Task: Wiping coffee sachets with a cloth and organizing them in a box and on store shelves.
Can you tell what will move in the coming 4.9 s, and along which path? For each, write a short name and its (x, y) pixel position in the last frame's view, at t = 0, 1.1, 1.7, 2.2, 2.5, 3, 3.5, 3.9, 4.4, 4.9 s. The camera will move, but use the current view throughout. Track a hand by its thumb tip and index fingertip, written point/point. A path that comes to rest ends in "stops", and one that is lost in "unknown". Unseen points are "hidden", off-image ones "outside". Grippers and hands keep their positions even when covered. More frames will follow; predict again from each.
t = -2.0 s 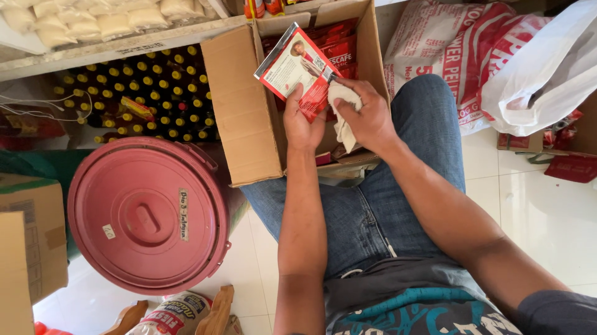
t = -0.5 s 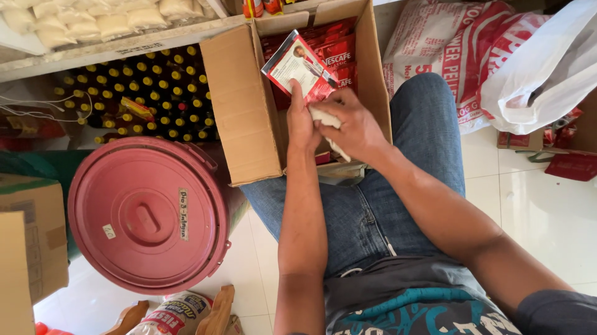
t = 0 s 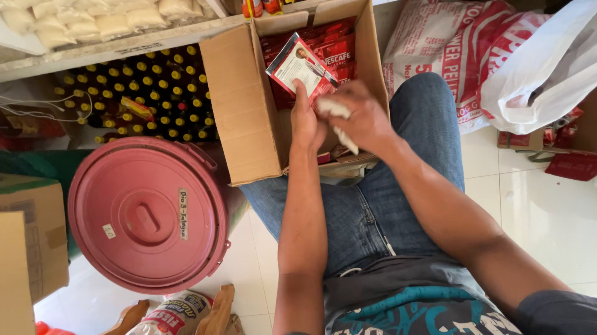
white cloth: (337, 119) (340, 121) (345, 115) (337, 131) (338, 123) (340, 121) (338, 120) (341, 116) (341, 115) (348, 110)
left hand: (296, 76)/(317, 79) (299, 74)/(318, 81) (302, 70)/(321, 78) (295, 74)/(319, 83) (295, 72)/(319, 80) (293, 72)/(314, 80) (288, 74)/(311, 79) (283, 75)/(308, 80) (279, 76)/(306, 75) (278, 79)/(303, 77)
right hand: (329, 119)/(322, 99) (331, 114)/(325, 101) (336, 107)/(333, 94) (322, 125)/(317, 111) (330, 117)/(325, 102) (331, 113)/(323, 99) (329, 116)/(323, 100) (333, 109)/(329, 93) (334, 108)/(329, 93) (339, 99)/(340, 83)

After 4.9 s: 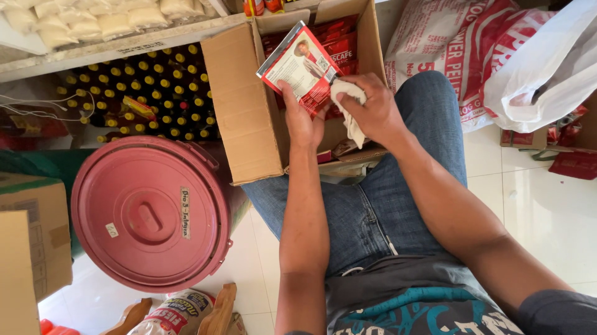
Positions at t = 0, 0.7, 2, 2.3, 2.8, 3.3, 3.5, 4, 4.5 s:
white cloth: (348, 108) (357, 107) (349, 104) (340, 112) (349, 104) (356, 99) (345, 108) (353, 102) (329, 128)
left hand: (277, 77)/(303, 76) (282, 74)/(307, 69) (294, 73)/(314, 75) (303, 76)/(311, 77) (306, 75)/(314, 78) (298, 76)/(312, 74) (289, 79)/(303, 74) (290, 76)/(308, 72) (286, 79)/(302, 72)
right hand: (339, 97)/(340, 82) (345, 93)/(344, 83) (345, 95)/(344, 83) (332, 108)/(331, 92) (342, 94)/(345, 80) (348, 86)/(351, 73) (338, 98)/(338, 87) (344, 86)/(345, 77) (318, 122)/(320, 108)

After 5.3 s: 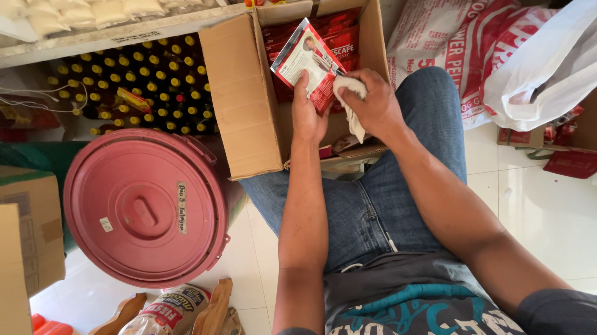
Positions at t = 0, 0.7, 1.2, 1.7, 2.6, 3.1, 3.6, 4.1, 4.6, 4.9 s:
white cloth: (350, 102) (340, 112) (340, 112) (343, 109) (352, 101) (348, 106) (344, 107) (335, 114) (340, 108) (332, 121)
left hand: (302, 67)/(316, 68) (305, 66)/(315, 70) (309, 65)/(316, 70) (306, 67)/(316, 71) (290, 66)/(315, 64) (291, 68)/(315, 62) (281, 69)/(313, 60) (276, 70)/(308, 57) (285, 66)/(314, 56) (288, 68)/(313, 61)
right hand: (341, 92)/(345, 80) (332, 102)/(331, 93) (328, 105)/(332, 90) (334, 99)/(336, 86) (343, 89)/(345, 78) (342, 94)/(340, 82) (336, 99)/(336, 85) (327, 106)/(329, 96) (331, 102)/(333, 89) (320, 114)/(321, 99)

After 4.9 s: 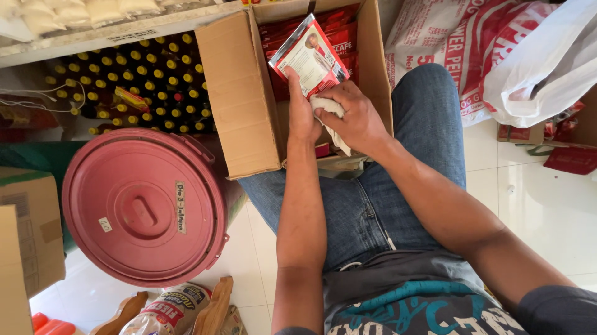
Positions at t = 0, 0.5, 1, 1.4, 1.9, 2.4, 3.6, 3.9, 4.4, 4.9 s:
white cloth: (329, 120) (346, 98) (345, 101) (345, 101) (339, 108) (338, 109) stops
left hand: (285, 66)/(310, 59) (292, 67)/(320, 61) (293, 63)/(321, 61) (288, 67)/(311, 63) (293, 63)/(316, 62) (294, 70)/(319, 60) (295, 69)/(319, 59) (295, 69)/(318, 59) (295, 71)/(320, 60) (298, 73)/(323, 57)
right hand: (317, 113)/(318, 98) (338, 87)/(343, 75) (338, 90)/(340, 78) (335, 91)/(339, 81) (328, 102)/(330, 85) (329, 103)/(331, 87) (330, 103)/(331, 87) (331, 102)/(332, 87) (324, 109)/(325, 91) (328, 104)/(328, 88)

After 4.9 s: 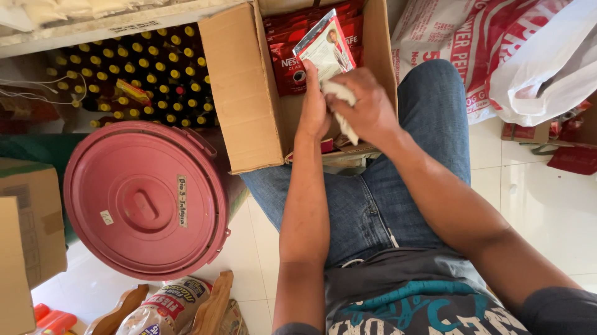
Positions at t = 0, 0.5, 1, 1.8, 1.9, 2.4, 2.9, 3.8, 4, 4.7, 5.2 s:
red and white coffee sachet: (326, 55) (322, 58) (318, 62) (311, 67) (311, 66) (310, 64) (313, 56) (311, 55) (309, 60) (317, 62) (333, 69)
white cloth: (340, 105) (359, 90) (353, 92) (349, 89) (349, 89) (346, 102) (335, 109) (334, 107) (343, 94) (350, 89) (356, 81)
left hand: (304, 67)/(329, 52) (295, 67)/(324, 50) (291, 71)/(320, 60) (282, 62)/(309, 71) (284, 61)/(310, 70) (281, 59)/(309, 65) (285, 49)/(309, 59) (279, 55)/(309, 56) (276, 62)/(308, 55) (290, 57)/(319, 60) (311, 50)/(335, 59)
right hand: (333, 99)/(333, 83) (352, 80)/(356, 65) (345, 81)/(350, 68) (341, 81)/(346, 68) (343, 80)/(347, 67) (337, 97)/(342, 79) (321, 103)/(322, 86) (325, 104)/(324, 86) (337, 87)/(338, 70) (341, 81)/(348, 62) (350, 74)/(354, 63)

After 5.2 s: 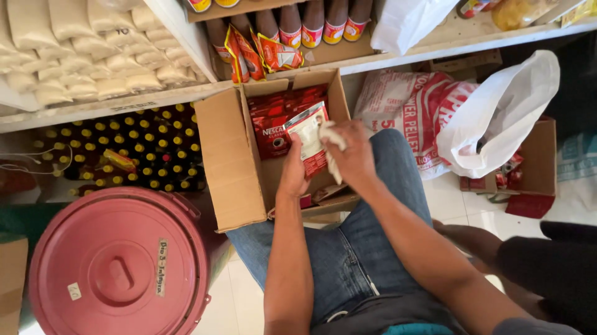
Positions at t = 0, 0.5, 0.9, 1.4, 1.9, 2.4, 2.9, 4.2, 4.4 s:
red and white coffee sachet: (312, 139) (307, 143) (302, 144) (303, 141) (309, 143) (312, 145) (305, 145) (308, 143) (299, 139)
white cloth: (331, 147) (328, 147) (330, 143) (331, 142) (316, 156) (314, 163) (315, 171) (334, 140) (314, 167)
left hand: (292, 126)/(313, 130) (278, 132)/(309, 129) (264, 134)/(302, 127) (266, 132)/(301, 123) (273, 129)/(307, 125) (278, 127)/(315, 128) (272, 138)/(302, 130) (274, 129)/(311, 124) (261, 133)/(294, 122)
right hand: (326, 142)/(328, 133) (319, 139)/(321, 127) (325, 135)/(327, 124) (328, 136)/(327, 123) (308, 153)/(307, 140) (310, 163)/(304, 148) (307, 172)/(301, 158) (329, 134)/(330, 119) (305, 168)/(303, 153)

